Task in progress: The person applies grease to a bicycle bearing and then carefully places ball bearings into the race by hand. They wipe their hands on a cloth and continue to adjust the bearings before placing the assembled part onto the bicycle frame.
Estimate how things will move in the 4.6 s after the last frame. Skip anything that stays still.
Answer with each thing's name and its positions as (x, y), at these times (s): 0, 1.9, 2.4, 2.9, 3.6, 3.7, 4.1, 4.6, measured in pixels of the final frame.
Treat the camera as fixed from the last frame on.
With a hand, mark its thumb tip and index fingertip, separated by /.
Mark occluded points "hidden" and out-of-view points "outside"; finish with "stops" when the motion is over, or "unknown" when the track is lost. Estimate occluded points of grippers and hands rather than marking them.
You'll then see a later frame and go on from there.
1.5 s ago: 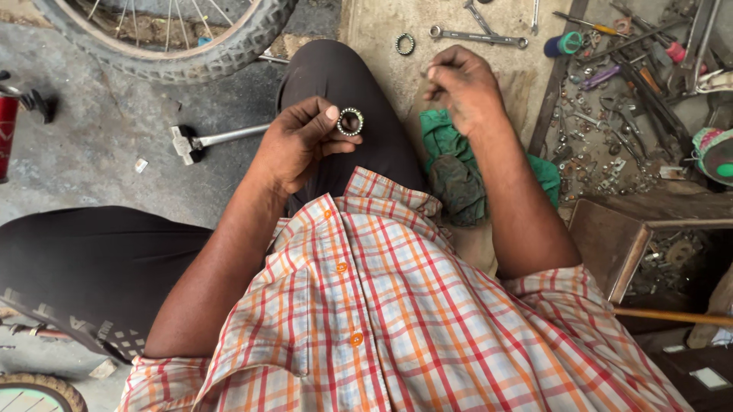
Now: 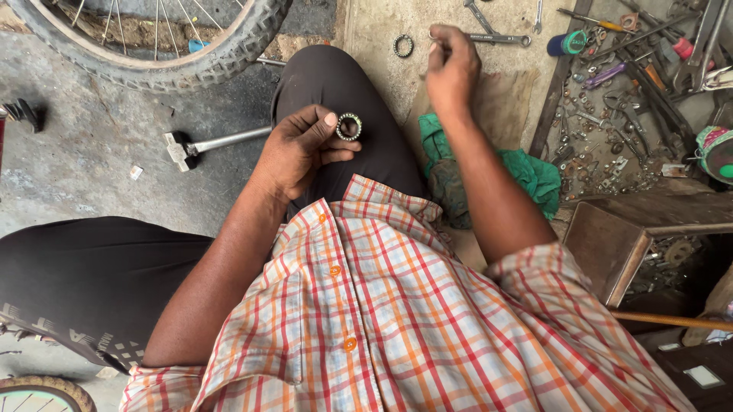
bicycle wheel with red fork: (149, 32) (149, 32) (149, 32) (149, 32) outside outside outside outside
left hand: (330, 114)/(339, 125) (306, 88)/(317, 98) (307, 88)/(317, 97) (307, 88)/(318, 96) (306, 88)/(318, 95) (306, 87)/(319, 94) (306, 89)/(316, 97) (100, 143)/(57, 154)

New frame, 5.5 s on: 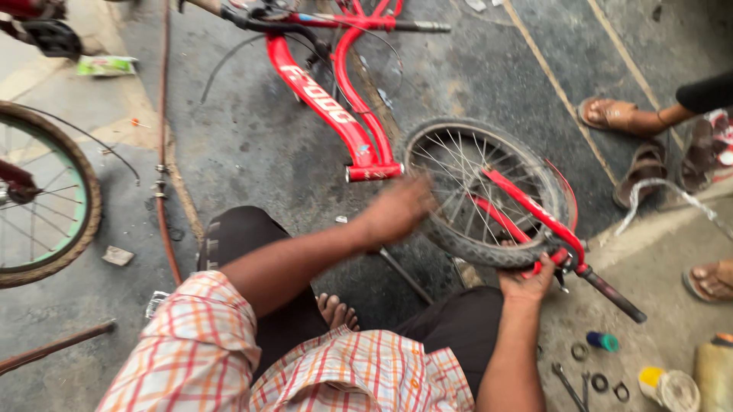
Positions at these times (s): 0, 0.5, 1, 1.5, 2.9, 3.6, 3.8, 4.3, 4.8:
bicycle wheel with red fork: (490, 195) (506, 209) (517, 209) (510, 203) stops
red bicycle frame: (326, 92) (326, 92) (326, 92) (326, 92) (326, 92) (331, 97) (337, 99) (359, 114) (380, 96)
black handlebar with grips and brake levers: (315, 18) (315, 18) (315, 18) (315, 18) (315, 18) (315, 18) (244, 11) (248, 49) (306, 43)
left hand: (416, 218)/(430, 203) (376, 259)/(381, 242) (459, 226)/(438, 221) (452, 217)/(435, 217) (476, 322)/(478, 314) (317, 105)/(286, 93) (308, 76)/(270, 78) (310, 68)/(311, 76) (350, 59)/(379, 58)
right hand: (545, 249)/(527, 232) (577, 260)/(558, 247) (580, 273)/(563, 265) outside outside (389, 134)/(379, 128) (391, 136)/(400, 118) (423, 148)/(438, 128) (375, 141)/(375, 126)

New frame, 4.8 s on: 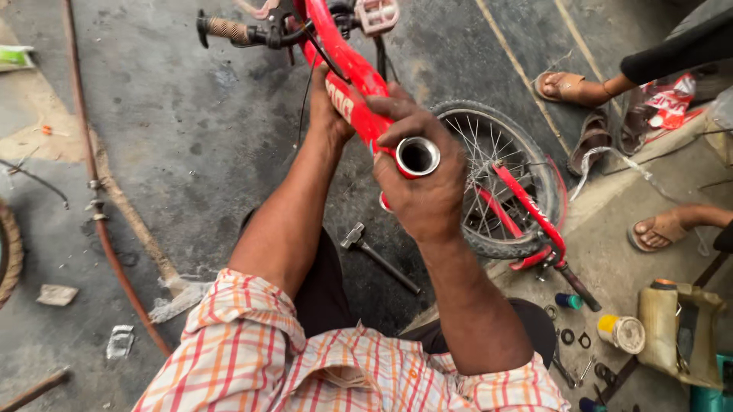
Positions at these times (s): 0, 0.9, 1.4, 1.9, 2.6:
bicycle wheel with red fork: (490, 183) (490, 183) (490, 183) (475, 172) (498, 167)
red bicycle frame: (353, 86) (313, 67) (294, 112) (290, 118) (296, 83)
black handlebar with grips and brake levers: (269, 32) (381, 74) stops
left hand: (320, 48)/(352, 45) (334, 52)/(338, 70) (344, 73)/(346, 84) (349, 81)/(348, 94) (329, 56)/(338, 79)
right hand: (378, 156)/(381, 142) (333, 164)/(340, 156) (501, 239)/(520, 224) (543, 231)/(517, 244) (546, 209)/(558, 205)

